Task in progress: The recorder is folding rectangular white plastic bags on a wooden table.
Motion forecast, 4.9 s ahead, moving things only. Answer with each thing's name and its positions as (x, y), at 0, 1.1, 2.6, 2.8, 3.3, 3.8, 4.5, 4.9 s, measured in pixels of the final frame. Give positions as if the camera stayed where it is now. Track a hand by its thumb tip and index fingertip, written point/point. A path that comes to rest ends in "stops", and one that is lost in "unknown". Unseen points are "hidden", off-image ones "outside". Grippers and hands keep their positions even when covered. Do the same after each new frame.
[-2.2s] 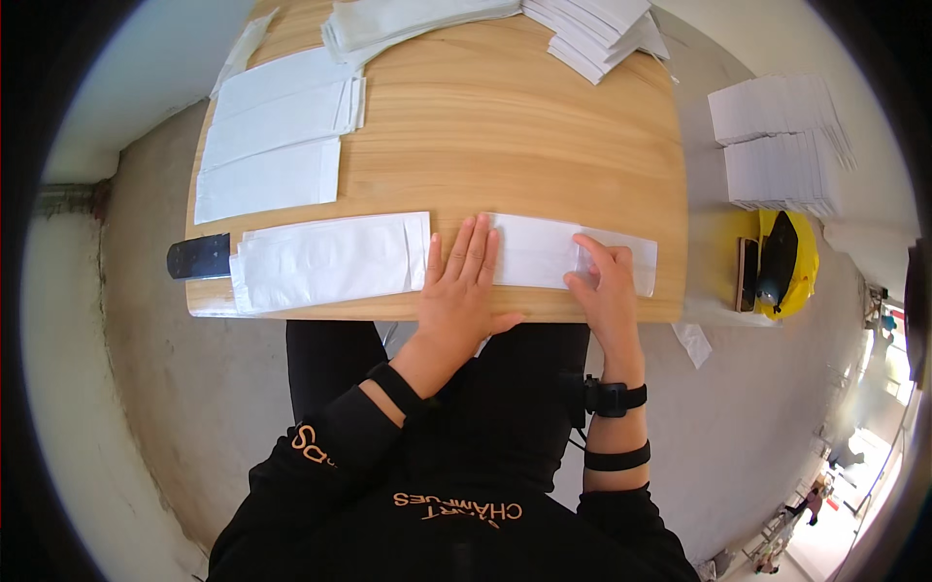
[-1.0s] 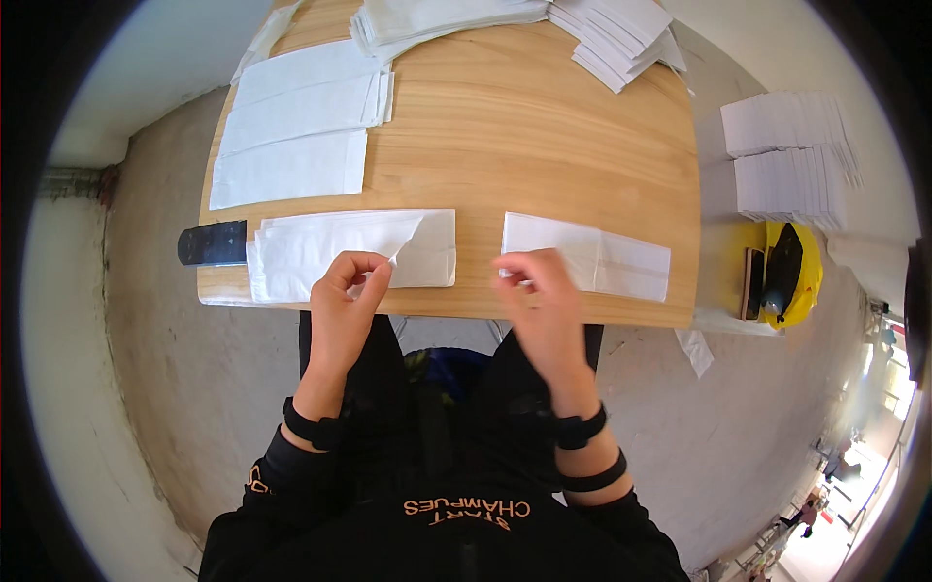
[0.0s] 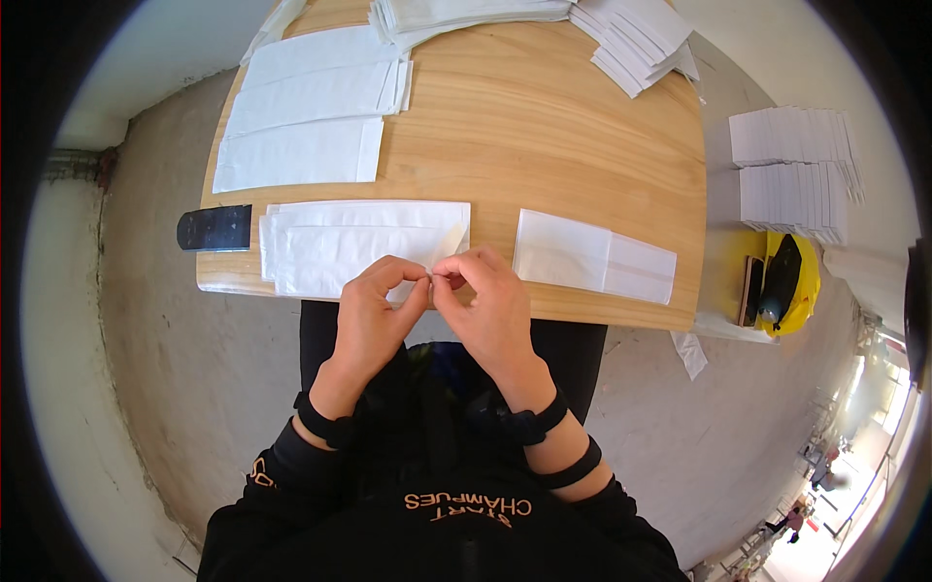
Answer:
white plastic bag: (364, 252) (390, 262) (402, 232) (409, 226) (413, 239) (416, 237) (434, 226) (435, 233)
left hand: (422, 281)/(420, 277) (378, 265)/(382, 267) (169, 245)/(178, 214) (181, 252)/(186, 241) (193, 257)/(198, 244) (198, 250)/(202, 242) (468, 328)/(473, 239) (466, 330)/(476, 239)
right hand: (440, 280)/(442, 271) (480, 272)/(486, 264) (600, 260)/(605, 258) (601, 258)/(604, 255) (599, 258)/(610, 250) (599, 260)/(612, 252) (600, 266)/(614, 257) (655, 292)/(685, 290)

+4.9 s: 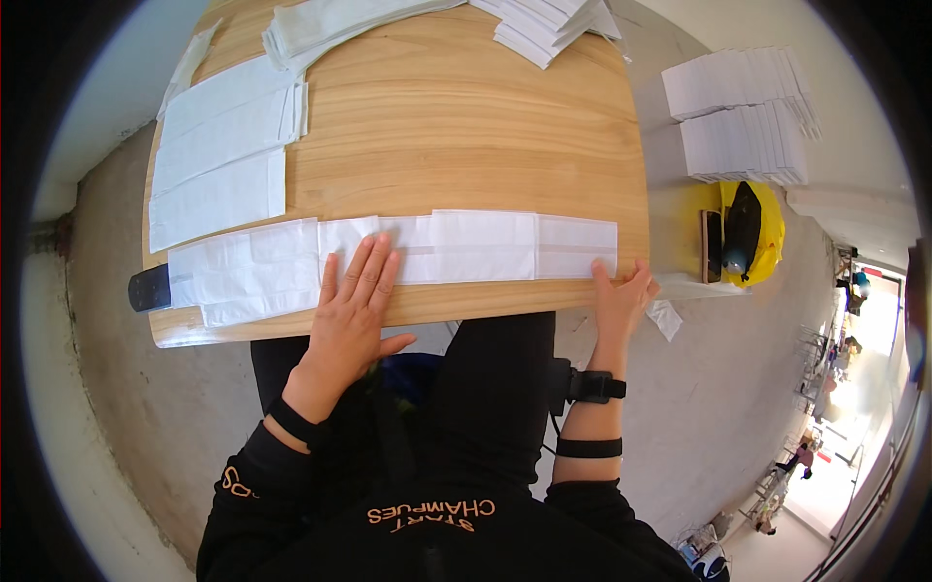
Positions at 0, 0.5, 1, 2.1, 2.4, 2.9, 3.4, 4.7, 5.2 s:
white plastic bag: (574, 247) (571, 246) (532, 227) (482, 244) (493, 241) (493, 241) (493, 241) hidden hidden
white plastic bag: (349, 244) (349, 244) (349, 244) (349, 244) (349, 244) (349, 244) (349, 245) (478, 250) (498, 243)
left hand: (405, 341)/(392, 250) (408, 343)/(396, 250) (456, 315)/(441, 246) (454, 281)/(434, 241) (489, 317)/(487, 242) (494, 315)/(471, 239) (189, 289)/(169, 292) (381, 281)/(346, 228) (394, 276)/(399, 269)
right hand: (600, 265)/(633, 257) (597, 260)/(611, 258) (517, 256)/(528, 250) (527, 254)/(531, 231) (527, 253)/(534, 227) (533, 252)/(538, 222) (533, 243)/(538, 214) (588, 250)/(577, 231) (604, 243)/(597, 234)

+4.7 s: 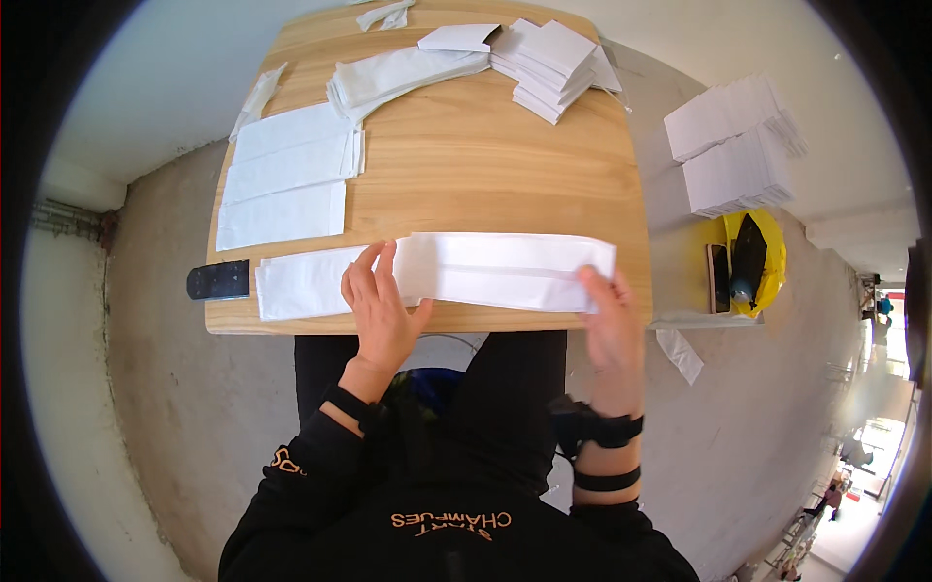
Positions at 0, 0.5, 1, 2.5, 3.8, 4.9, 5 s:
white plastic bag: (498, 269) (519, 272) (518, 269) (541, 268) (518, 270) (531, 270) (531, 270)
white plastic bag: (313, 284) (313, 284) (313, 284) (313, 284) (313, 284) (313, 284) (332, 280)
left hand: (419, 295)/(395, 245) (430, 295)/(434, 287) (432, 293)/(436, 287) (426, 284)/(423, 283) (494, 317)/(480, 255) (401, 306)/(397, 287) (402, 305)/(399, 289)
right hand: (586, 269)/(579, 255) (613, 275)/(608, 268) (616, 269)/(632, 254) (472, 279)/(476, 247) (536, 267)/(549, 249) (552, 279)/(556, 256) (555, 278)/(560, 258)

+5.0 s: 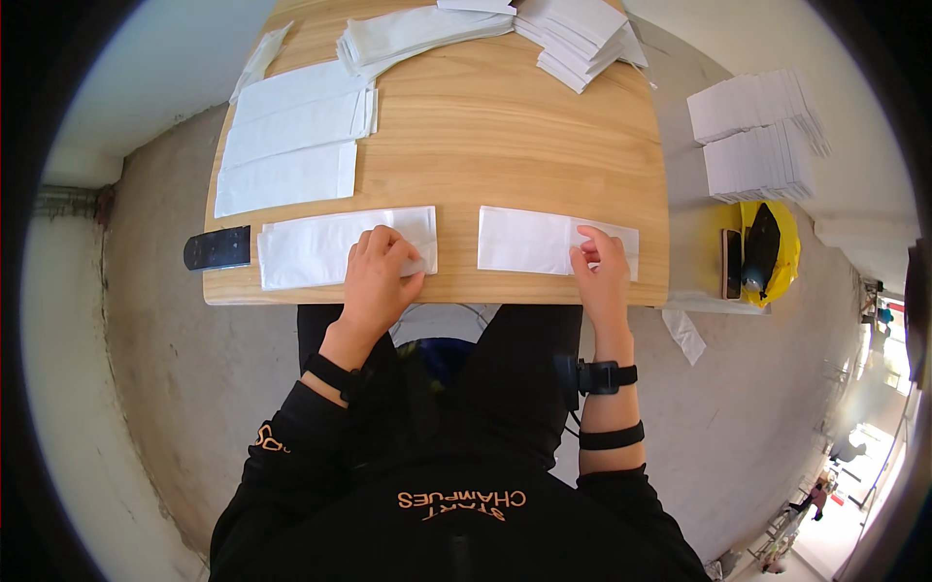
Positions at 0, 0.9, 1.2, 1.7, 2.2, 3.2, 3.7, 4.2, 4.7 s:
white plastic bag: (341, 247) (340, 248) (344, 250) (351, 250) (357, 255) (358, 258) stops
left hand: (414, 273)/(411, 256) (394, 267)/(389, 264) (411, 275)/(406, 271) (402, 269)/(400, 268) (412, 274)/(411, 272) (410, 280)/(408, 271) (409, 276)/(407, 272) stops
right hand: (575, 251)/(580, 231) (417, 276)/(420, 263) (423, 274)/(427, 268) (450, 268)/(454, 265) (436, 264)/(445, 261) (448, 269)/(451, 264) (443, 276)/(445, 269) stops

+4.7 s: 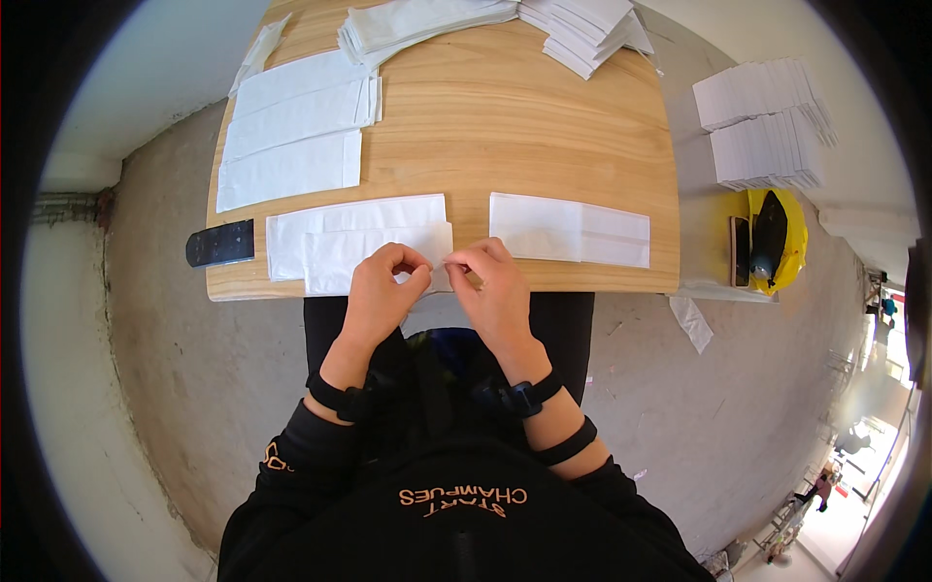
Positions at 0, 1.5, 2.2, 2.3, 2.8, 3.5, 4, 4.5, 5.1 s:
left hand: (424, 270)/(420, 267) (431, 280)/(428, 276) (451, 274)/(441, 263) (451, 276)/(441, 262) (456, 287)/(456, 258) (449, 272)/(452, 262) (443, 275)/(455, 254) (445, 277)/(454, 259) (452, 277)/(455, 264)
right hand: (451, 268)/(453, 261) (467, 256)/(468, 253) (458, 253)/(458, 248) (461, 252)/(459, 246) (490, 239)/(482, 231) (467, 259)/(467, 250) (471, 267)/(470, 256) (469, 271)/(466, 260) (470, 270)/(471, 269)

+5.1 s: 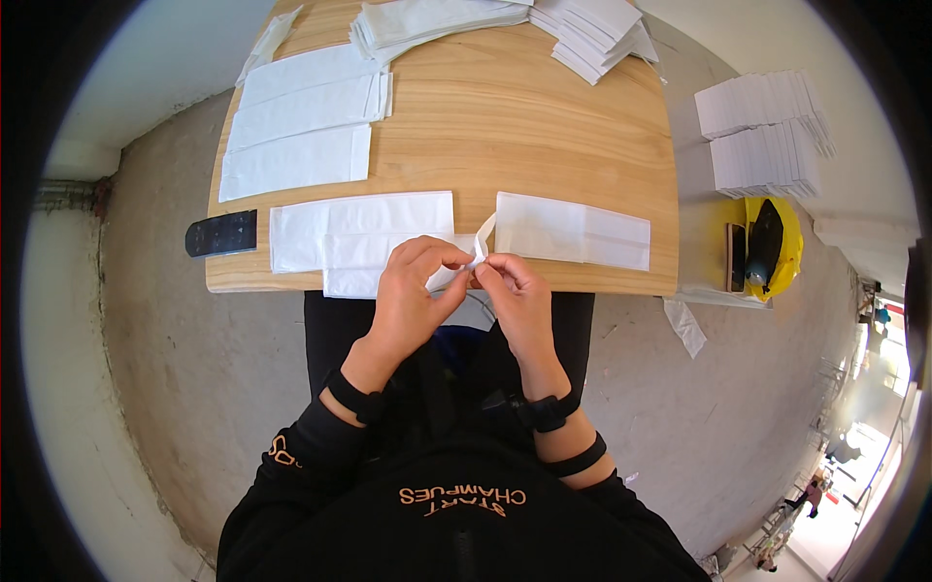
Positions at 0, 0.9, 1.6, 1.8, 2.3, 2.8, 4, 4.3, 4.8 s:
white plastic bag: (574, 231) (574, 231) (574, 231) (574, 231) (574, 231) (574, 231) (574, 231) (574, 231) (613, 238)
white plastic bag: (382, 259) (373, 257) (415, 251) (406, 246) (409, 210) (408, 226) (420, 224) stops
left hand: (458, 273)/(461, 260) (436, 260)/(434, 257) (291, 201)/(310, 187) (216, 212)/(229, 193) (208, 237)/(214, 228) (214, 258)/(220, 251) (530, 291)/(522, 210) (529, 287)/(519, 211) unknown
right hand: (476, 268)/(475, 267) (490, 272)/(490, 270) (561, 239)/(555, 236) (577, 241)/(571, 238) (573, 239)/(579, 235) (571, 244)/(587, 235) (574, 251)/(577, 229) (573, 250)/(580, 228) (620, 258)/(653, 253)

